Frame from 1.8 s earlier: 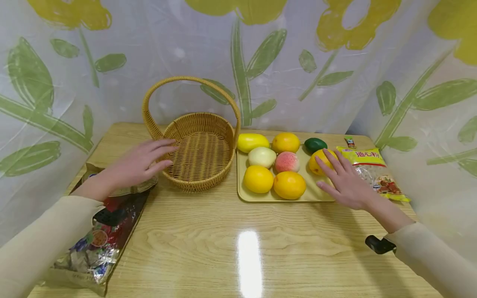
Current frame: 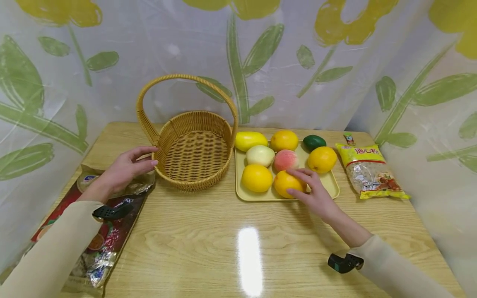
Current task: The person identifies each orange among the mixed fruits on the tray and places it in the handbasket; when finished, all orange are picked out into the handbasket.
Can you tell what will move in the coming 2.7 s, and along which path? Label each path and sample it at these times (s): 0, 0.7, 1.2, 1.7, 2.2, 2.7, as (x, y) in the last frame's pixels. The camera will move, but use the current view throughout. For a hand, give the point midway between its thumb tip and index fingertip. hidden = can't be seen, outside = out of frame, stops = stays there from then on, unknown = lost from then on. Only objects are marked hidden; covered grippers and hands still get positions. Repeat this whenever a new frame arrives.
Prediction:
orange: (288, 184) (296, 186) (295, 185) (285, 172) (244, 158) (201, 137)
right hand: (281, 180) (287, 181) (286, 178) (276, 167) (236, 151) (192, 127)

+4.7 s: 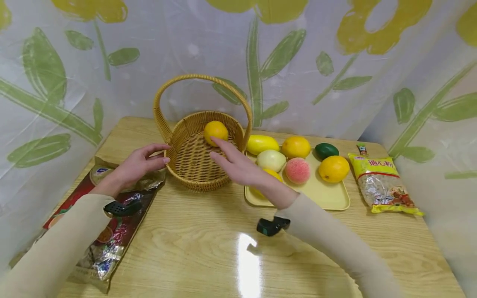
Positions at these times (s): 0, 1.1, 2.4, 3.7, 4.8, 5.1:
orange: (333, 169) (333, 169) (332, 168) (328, 182) (318, 167) (304, 166)
right hand: (207, 144) (341, 173) (327, 154) (315, 177) (307, 161) (293, 159)

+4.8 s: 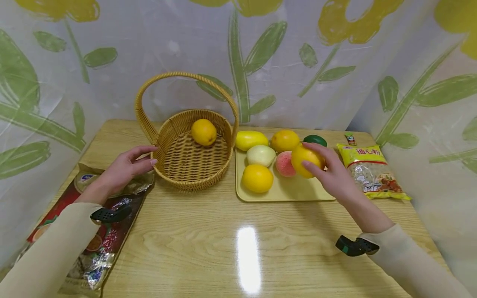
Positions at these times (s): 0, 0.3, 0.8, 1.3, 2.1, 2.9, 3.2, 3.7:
orange: (307, 160) (293, 160) (265, 157) (212, 148) (177, 150) (175, 146) stops
right hand: (296, 154) (282, 153) (254, 151) (197, 141) (165, 139) (165, 135) (165, 136) (160, 135)

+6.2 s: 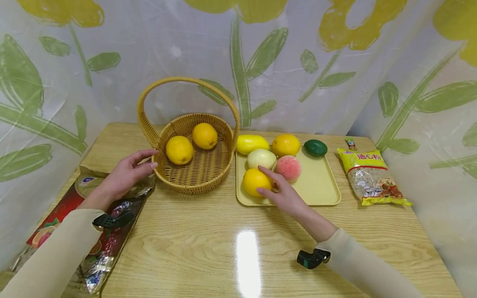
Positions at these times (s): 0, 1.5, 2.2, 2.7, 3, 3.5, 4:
orange: (256, 182) (264, 190) (262, 189) (254, 167) (241, 153) (206, 142) (192, 133)
right hand: (252, 177) (255, 183) (252, 183) (244, 162) (230, 148) (192, 139) (179, 126)

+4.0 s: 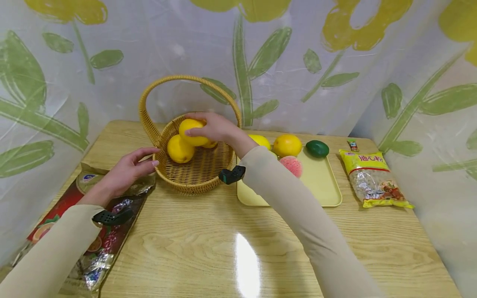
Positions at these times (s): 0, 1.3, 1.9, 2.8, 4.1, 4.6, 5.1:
orange: (194, 132) (182, 165) (181, 168) (186, 164) stops
right hand: (181, 125) (168, 159) (171, 161) (217, 174) (296, 137) (291, 136) (283, 139)

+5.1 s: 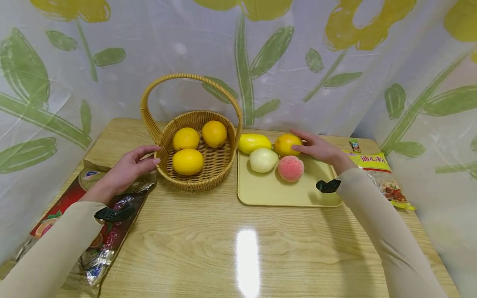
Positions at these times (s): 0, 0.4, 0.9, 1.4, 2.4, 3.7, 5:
orange: (288, 146) (288, 146) (289, 146) (289, 147) (283, 147) (210, 153) (206, 162)
right hand: (284, 139) (283, 142) (284, 144) (282, 144) (273, 142) (197, 149) (194, 159)

